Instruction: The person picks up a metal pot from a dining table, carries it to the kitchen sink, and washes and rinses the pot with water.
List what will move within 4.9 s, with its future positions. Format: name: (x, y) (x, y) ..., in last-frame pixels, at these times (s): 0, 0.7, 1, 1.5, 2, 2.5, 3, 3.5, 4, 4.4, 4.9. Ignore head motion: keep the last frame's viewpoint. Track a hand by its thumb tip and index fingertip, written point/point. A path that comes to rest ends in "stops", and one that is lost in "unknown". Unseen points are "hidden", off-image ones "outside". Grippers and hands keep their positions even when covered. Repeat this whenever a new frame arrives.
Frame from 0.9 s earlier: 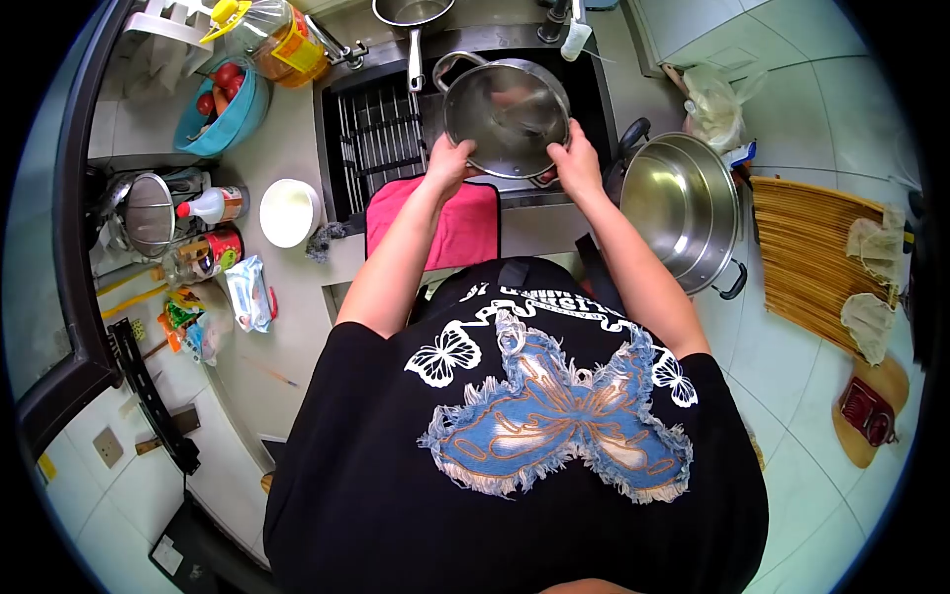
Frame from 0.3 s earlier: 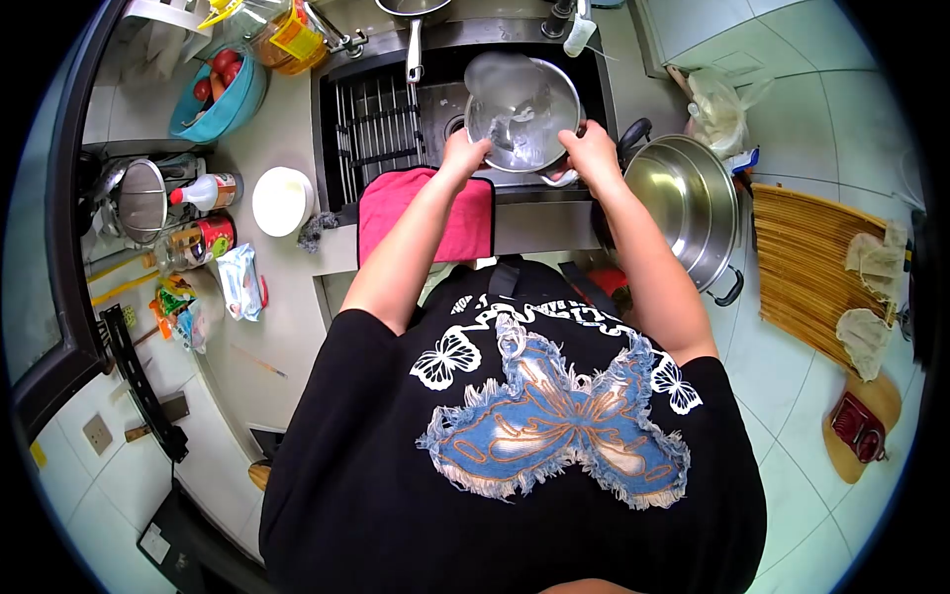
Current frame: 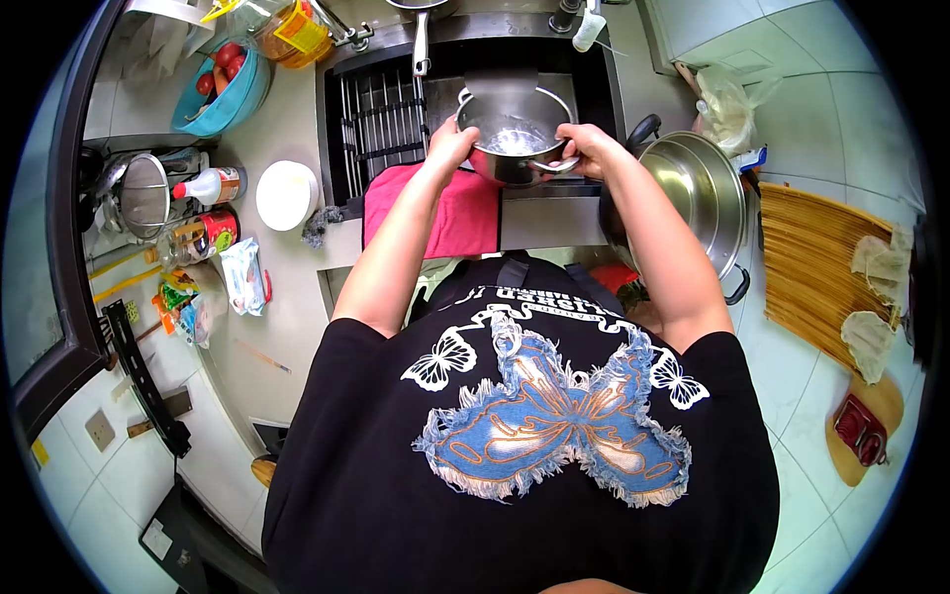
small two-handled stainless steel pot: (514, 134) (516, 110) (512, 101) (487, 129) (510, 127) (563, 109) (569, 133) (542, 141) (447, 150) (468, 114) (481, 91)
left hand: (473, 133)/(473, 122) (490, 101)/(492, 79) (431, 95)/(432, 78) (425, 92)/(428, 93) (451, 133)/(460, 136) (510, 133)/(521, 134) (514, 153)/(526, 152) (488, 160)/(501, 160) (374, 157)/(386, 159) (410, 92)/(414, 97) (406, 99)/(412, 85)
right hand: (557, 132)/(562, 140) (526, 155)/(529, 163) (524, 140)/(526, 152) (543, 128)/(538, 132) (564, 86)/(562, 85) (635, 3)/(624, 11) (645, 29)/(646, 25) (638, 87)/(632, 77) (506, 115)/(505, 118) (523, 105)/(514, 113) (548, 91)/(552, 84)

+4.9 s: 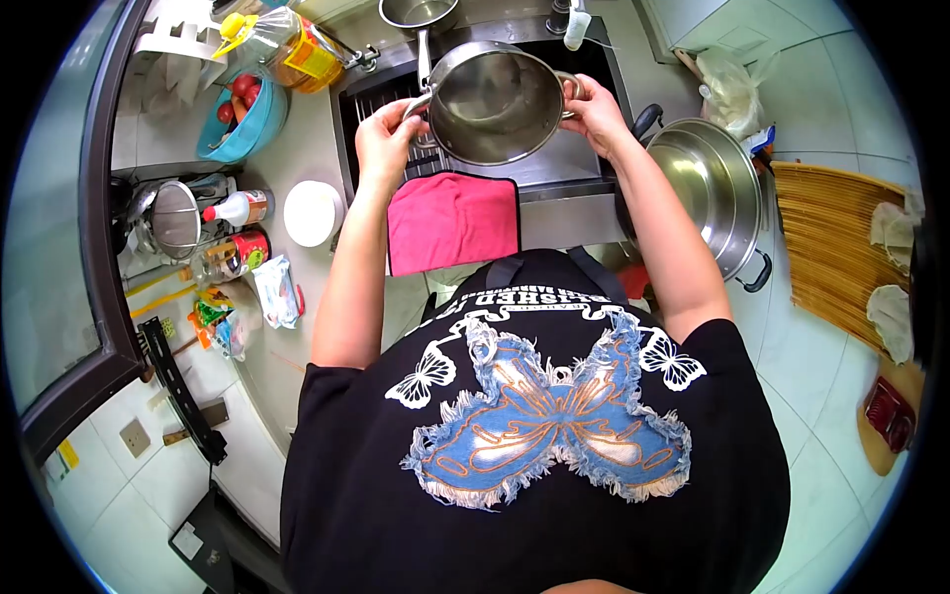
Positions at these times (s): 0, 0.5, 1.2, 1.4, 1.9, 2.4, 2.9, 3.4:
small two-handled stainless steel pot: (494, 104) (497, 76) (503, 54) (501, 52) (488, 99) (455, 150) (512, 247) (619, 518)
left hand: (419, 118)/(424, 103) (437, 118)/(437, 107) (420, 80)/(423, 67) (418, 82)/(417, 70) (398, 128)/(399, 118) (410, 207)/(420, 189) (449, 318)/(470, 283) (596, 521)/(618, 507)
right hand: (562, 98)/(566, 90) (583, 97)/(579, 94) (607, 81)/(613, 88) (601, 80)/(607, 86) (560, 115)/(558, 107) (559, 178)/(588, 127) (607, 395)/(615, 370) (601, 552)/(620, 532)

